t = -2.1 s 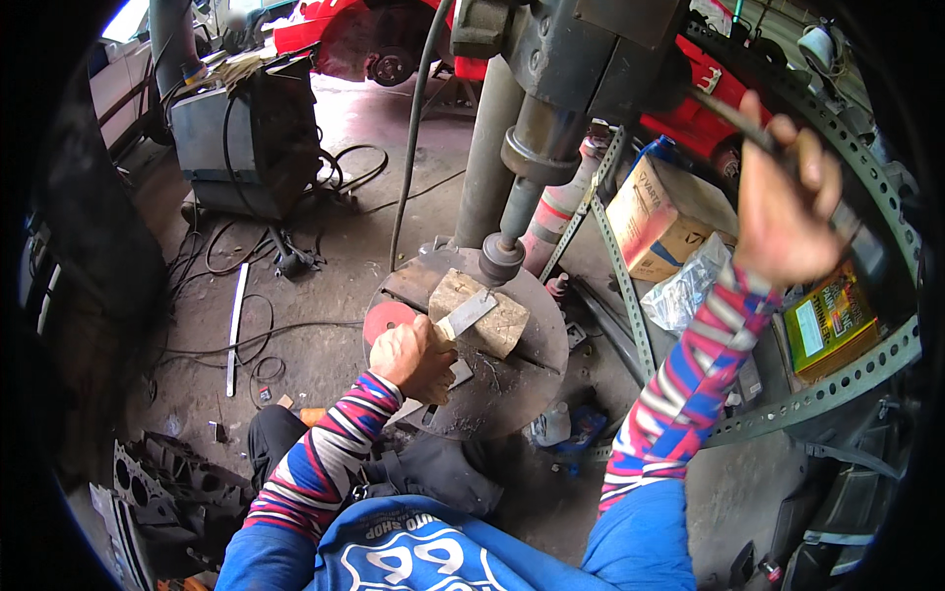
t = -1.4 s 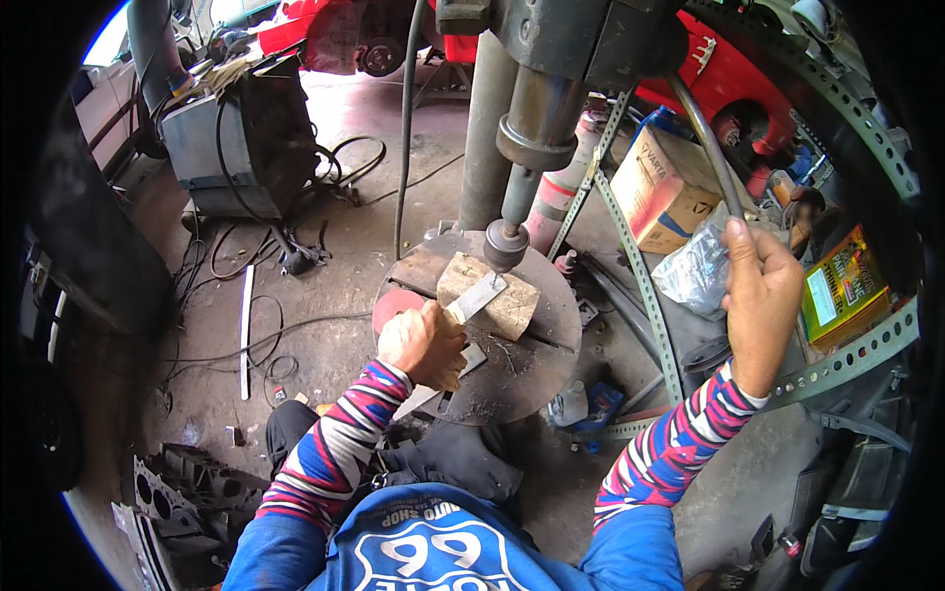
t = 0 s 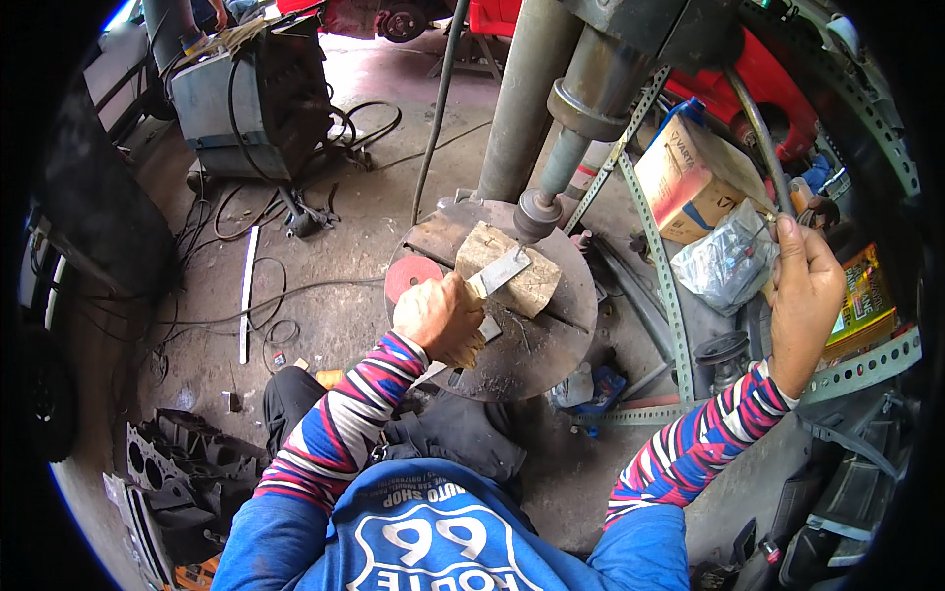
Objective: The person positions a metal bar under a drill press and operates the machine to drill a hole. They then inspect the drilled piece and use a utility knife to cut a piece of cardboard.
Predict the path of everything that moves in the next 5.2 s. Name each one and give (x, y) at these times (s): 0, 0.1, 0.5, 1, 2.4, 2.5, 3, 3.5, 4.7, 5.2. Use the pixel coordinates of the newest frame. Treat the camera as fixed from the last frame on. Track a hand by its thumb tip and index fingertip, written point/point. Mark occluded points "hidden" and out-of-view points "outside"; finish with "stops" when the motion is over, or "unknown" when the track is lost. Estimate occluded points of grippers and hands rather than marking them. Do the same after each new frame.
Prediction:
left hand: (474, 307)/(451, 300) (474, 307)/(451, 300) (475, 307)/(451, 301) (474, 300)/(455, 299) (467, 312)/(446, 305) (468, 311)/(446, 304) (465, 308)/(443, 300) (459, 319)/(443, 316) (475, 310)/(455, 306) (462, 321)/(445, 311)
right hand: (786, 216)/(772, 231) (786, 215)/(773, 230) (779, 216)/(768, 232) (772, 226)/(767, 236) (759, 217)/(760, 223) stops

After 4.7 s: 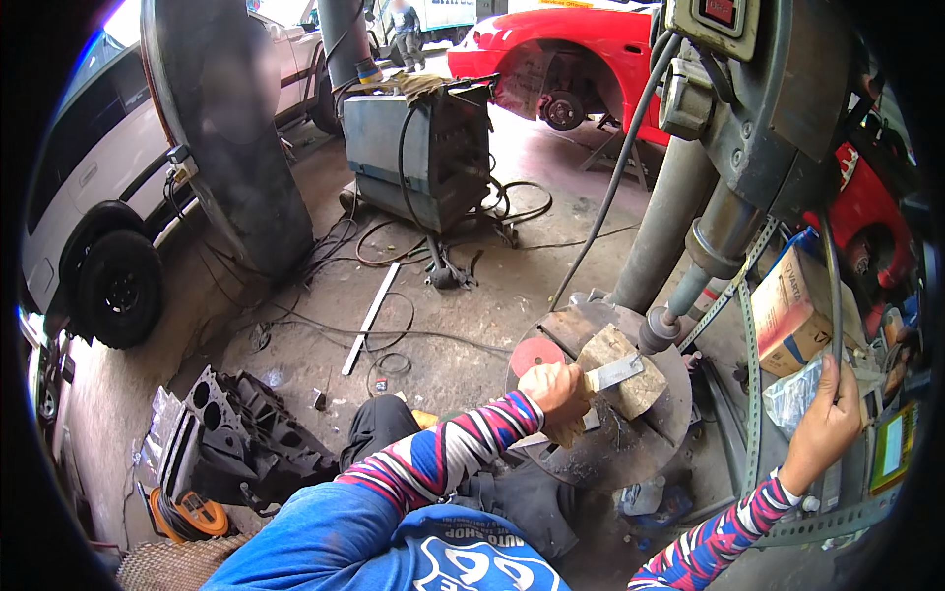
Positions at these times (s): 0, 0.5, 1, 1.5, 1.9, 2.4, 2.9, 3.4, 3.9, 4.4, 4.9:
left hand: (583, 399)/(566, 391) (568, 406)/(556, 394) (564, 402)/(548, 391) (550, 412)/(548, 397) (554, 411)/(551, 396) (559, 404)/(552, 392) (575, 398)/(554, 387) stops
right hand: (833, 359)/(834, 356) (829, 355)/(832, 354) (824, 352)/(827, 356) (816, 353)/(819, 361) (814, 355)/(818, 359) (815, 353)/(817, 358) (814, 354)/(818, 360) (814, 352)/(815, 366) (814, 352)/(815, 363) (813, 353)/(816, 362) (812, 351)/(819, 355)

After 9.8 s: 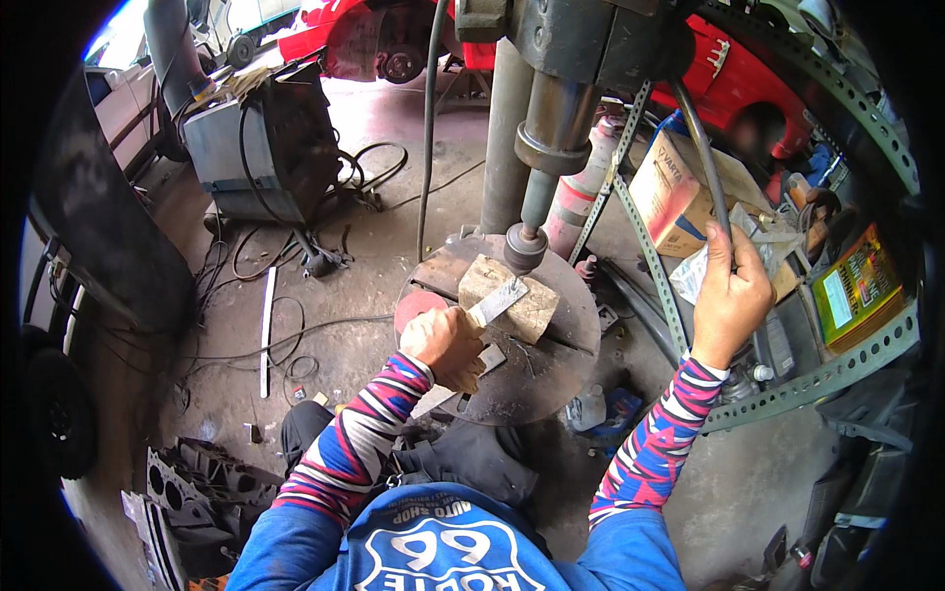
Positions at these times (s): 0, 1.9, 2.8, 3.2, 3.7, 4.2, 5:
flat metal bar with a paper-wrapped end: (493, 304) (433, 355) (480, 350) (478, 355) (466, 356) stops
drill press feed lever: (704, 155) hidden (623, 161) (623, 161) hidden hidden hidden
left hand: (472, 339)/(454, 339) (434, 376)/(413, 358) (471, 360)/(455, 339) (475, 342)/(465, 315) (309, 393)/(297, 375) (333, 435)/(307, 418) (337, 438)/(302, 409)

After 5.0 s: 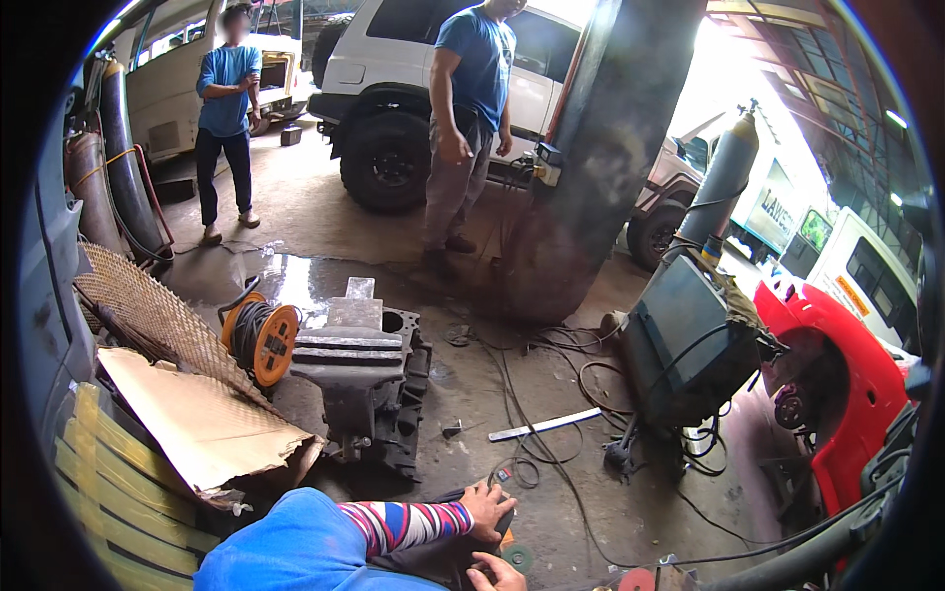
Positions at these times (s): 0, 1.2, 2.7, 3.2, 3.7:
left hand: (497, 538)/(514, 500) (429, 537)/(426, 502) (340, 463)/(316, 484) (454, 324)/(437, 350) (433, 272)/(422, 296)
right hand: (472, 572)/(479, 555) outside (599, 438)/(596, 432) (556, 260)/(538, 263) (528, 201)/(514, 204)

